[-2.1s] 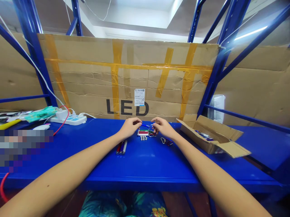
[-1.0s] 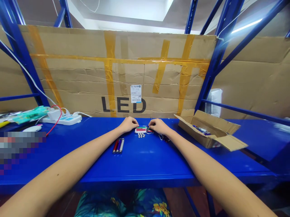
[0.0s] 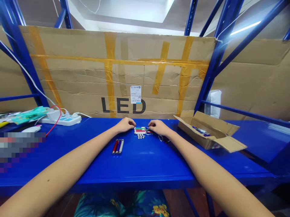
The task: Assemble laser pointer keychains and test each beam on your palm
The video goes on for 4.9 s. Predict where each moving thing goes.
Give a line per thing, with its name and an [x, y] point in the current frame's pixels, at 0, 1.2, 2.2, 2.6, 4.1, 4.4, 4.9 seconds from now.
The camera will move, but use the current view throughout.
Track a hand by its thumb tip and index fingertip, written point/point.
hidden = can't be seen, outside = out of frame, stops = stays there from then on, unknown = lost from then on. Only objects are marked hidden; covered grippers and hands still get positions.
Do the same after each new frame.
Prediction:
left hand: [133, 127]/[136, 126] [123, 139]/[122, 139] [142, 141]/[141, 139] [139, 135]/[139, 137] [137, 136]/[139, 137] [134, 136]/[136, 139] [132, 138]/[133, 139]
right hand: [150, 128]/[148, 127] [127, 151]/[121, 147] [153, 131]/[152, 128] [152, 131]/[150, 130] [148, 133]/[147, 134] [152, 130]/[148, 130] [147, 130]/[145, 132]

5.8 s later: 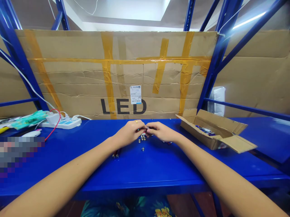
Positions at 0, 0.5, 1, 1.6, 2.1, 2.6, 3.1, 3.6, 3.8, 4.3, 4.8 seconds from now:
left hand: [146, 129]/[147, 131] [138, 139]/[141, 140] [137, 139]/[139, 142] [137, 139]/[138, 142] [135, 144]/[135, 144] [140, 127]/[138, 129] [140, 131]/[138, 133] [140, 131]/[138, 133] [141, 130]/[141, 130] [146, 127]/[149, 125] [146, 131]/[148, 130]
right hand: [146, 131]/[147, 134] [150, 132]/[147, 134] [150, 133]/[147, 134] [150, 134]/[147, 135] [149, 133]/[144, 133] [148, 135]/[146, 136] [158, 128]/[156, 129] [155, 131]/[153, 133] [151, 127]/[149, 129] [147, 125]/[147, 126] [146, 133]/[145, 136]

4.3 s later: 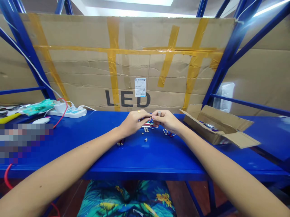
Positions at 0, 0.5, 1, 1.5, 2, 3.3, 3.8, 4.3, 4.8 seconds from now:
left hand: [150, 118]/[153, 117] [149, 123]/[152, 122] [150, 123]/[152, 122] [142, 132]/[143, 133] [141, 133]/[141, 134] [151, 124]/[154, 123] stops
right hand: [151, 117]/[151, 119] [150, 125]/[148, 128] [149, 125]/[147, 127] [152, 118]/[149, 121] [150, 123]/[147, 124] [148, 128]/[147, 129] [150, 125]/[149, 127] [151, 123]/[150, 126] [152, 121]/[149, 124]

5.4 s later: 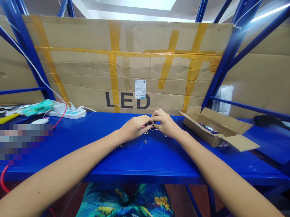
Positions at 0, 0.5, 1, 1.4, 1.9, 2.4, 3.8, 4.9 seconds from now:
left hand: [152, 126]/[153, 124] [151, 124]/[153, 124] [146, 134]/[147, 136] [147, 133]/[150, 134] [150, 123]/[153, 123] [149, 121]/[148, 122] [147, 122]/[149, 123] [148, 123]/[150, 124]
right hand: [152, 123]/[149, 125] [150, 124]/[150, 126] [149, 122]/[148, 124] [150, 124]/[150, 127] [148, 127]/[149, 130] [153, 122]/[155, 120] [153, 123]/[153, 123] [151, 125]/[150, 125]

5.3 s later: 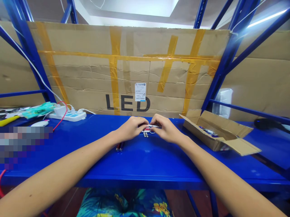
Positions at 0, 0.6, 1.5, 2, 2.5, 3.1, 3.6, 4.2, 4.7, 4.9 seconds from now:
silver laser pointer body: [152, 126] [150, 127] [153, 128] [152, 125] [152, 127] [155, 122] [137, 115] [146, 125] stops
metal carabiner clip: [165, 137] [165, 137] [165, 137] [165, 137] [165, 137] [165, 137] [161, 132] [157, 126] [154, 125] [153, 123]
left hand: [147, 126]/[150, 126] [148, 126]/[150, 127] [148, 127]/[150, 128] [147, 124]/[148, 126] [150, 128]/[152, 129] [149, 122]/[149, 122] [140, 110]/[141, 109] [152, 127]/[154, 124] [151, 126]/[151, 125] [149, 124]/[149, 125]
right hand: [152, 127]/[153, 127] [151, 126]/[151, 130] [151, 131]/[152, 124] [151, 125]/[152, 127] [151, 126]/[157, 132] [155, 114]/[154, 122] [162, 140]/[165, 138] [158, 128]/[158, 131] [155, 127]/[155, 127] [153, 123]/[156, 124]

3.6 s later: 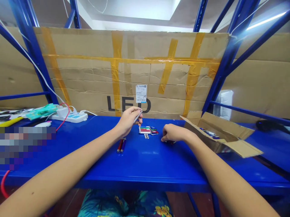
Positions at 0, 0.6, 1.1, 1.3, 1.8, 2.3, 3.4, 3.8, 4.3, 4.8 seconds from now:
silver laser pointer body: [138, 117] [147, 126] [146, 126] [145, 125] [146, 125] [147, 126] [145, 125] [144, 125] [147, 124] [150, 121]
metal carabiner clip: [162, 134] [158, 128] [155, 127] [154, 124] [152, 126] hidden hidden [153, 121] hidden hidden
left hand: [141, 111]/[142, 110] [153, 129]/[154, 126] [151, 127]/[152, 126] [150, 126]/[150, 126] [150, 126]/[151, 127] [151, 129]/[154, 124] [150, 125]/[151, 126] [148, 127]/[148, 124] [148, 126]/[148, 121] [146, 114]/[146, 116]
right hand: [163, 141]/[166, 140] [159, 130]/[159, 133] [156, 128]/[156, 128] [154, 124]/[156, 125] [154, 124]/[156, 126] [154, 126]/[154, 129] [153, 123]/[153, 125] [156, 120]/[155, 123] [152, 128]/[148, 125] [153, 124]/[151, 126]

